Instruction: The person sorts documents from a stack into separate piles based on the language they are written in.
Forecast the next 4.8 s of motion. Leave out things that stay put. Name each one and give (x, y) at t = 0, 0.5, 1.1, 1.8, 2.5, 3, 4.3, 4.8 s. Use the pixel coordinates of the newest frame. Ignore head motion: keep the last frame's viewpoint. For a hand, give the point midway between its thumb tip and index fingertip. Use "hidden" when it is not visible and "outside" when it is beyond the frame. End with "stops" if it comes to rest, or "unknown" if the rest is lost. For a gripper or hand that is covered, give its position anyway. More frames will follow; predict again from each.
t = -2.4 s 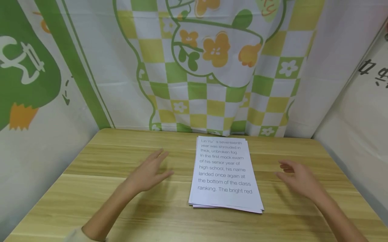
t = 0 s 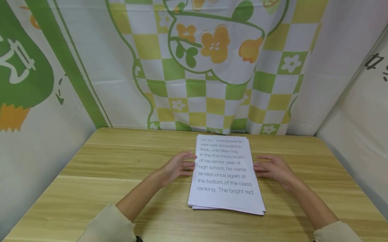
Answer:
white sheet with English text: (224, 171) (224, 171) (224, 171) (223, 170) (226, 169) (224, 170) (217, 170) (209, 169)
left hand: (188, 154) (189, 153) (190, 154) (189, 156) (190, 157) (189, 156) (184, 159) (174, 159)
right hand: (250, 159) (249, 159) (249, 158) (246, 161) (248, 165) (248, 165) (239, 162) (231, 161)

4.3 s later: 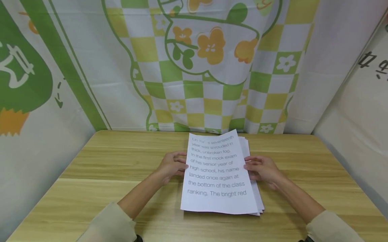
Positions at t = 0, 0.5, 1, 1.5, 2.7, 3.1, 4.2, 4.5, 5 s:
white sheet with English text: (216, 169) (208, 169) (196, 168) (183, 167) (167, 166) (164, 166) (156, 169) stops
left hand: (182, 159) (173, 160) (163, 159) (152, 157) (136, 155) (132, 155) (124, 157) (125, 158) (147, 155)
right hand: (237, 162) (229, 161) (219, 160) (206, 157) (191, 158) (187, 158) (182, 160) (181, 160) (187, 161)

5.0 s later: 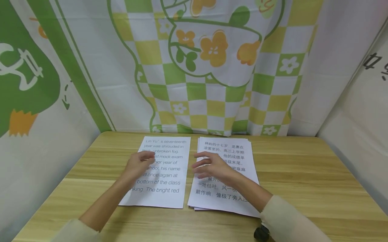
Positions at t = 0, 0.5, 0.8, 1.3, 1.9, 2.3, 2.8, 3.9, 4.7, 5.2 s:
left hand: (151, 156) (175, 157) (184, 161) (188, 161) (190, 160) (190, 160) (191, 160) stops
right hand: (190, 162) (217, 161) (229, 161) (250, 160) (253, 161) (252, 161) (253, 160) (247, 159) stops

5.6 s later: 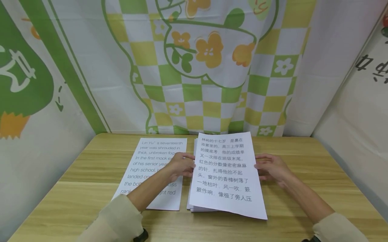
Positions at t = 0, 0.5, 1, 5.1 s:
white sheet with Chinese text: (226, 171) (233, 171) (242, 172) (289, 175)
left hand: (191, 162) (196, 161) (204, 161) (258, 179)
right hand: (247, 161) (253, 159) (260, 158) (306, 163)

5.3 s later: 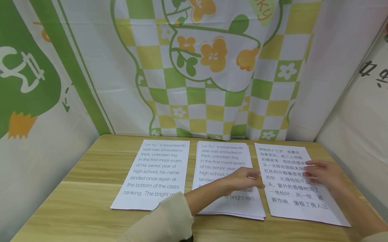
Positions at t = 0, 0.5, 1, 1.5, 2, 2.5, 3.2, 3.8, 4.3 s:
left hand: (255, 179) (224, 166) (198, 159) (194, 163) (193, 163) (193, 163) (191, 158) (190, 162) (194, 164)
right hand: (299, 165) (267, 166) (254, 166) (252, 165) (250, 165) (250, 164) (250, 163) (248, 165) (247, 168)

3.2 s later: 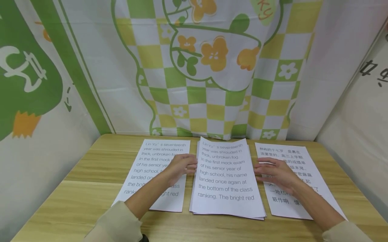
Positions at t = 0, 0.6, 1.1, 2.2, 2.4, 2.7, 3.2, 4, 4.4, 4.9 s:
white sheet with English text: (225, 174) (226, 176) (228, 176) (226, 173) (224, 173) (221, 172) (214, 170) (198, 169) (188, 169) (179, 171)
left hand: (191, 158) (191, 162) (194, 164) (191, 161) (190, 161) (186, 161) (179, 159) (163, 159) (154, 161) (144, 163)
right hand: (250, 163) (249, 165) (248, 168) (248, 167) (247, 166) (245, 165) (238, 162) (223, 161) (215, 162) (205, 166)

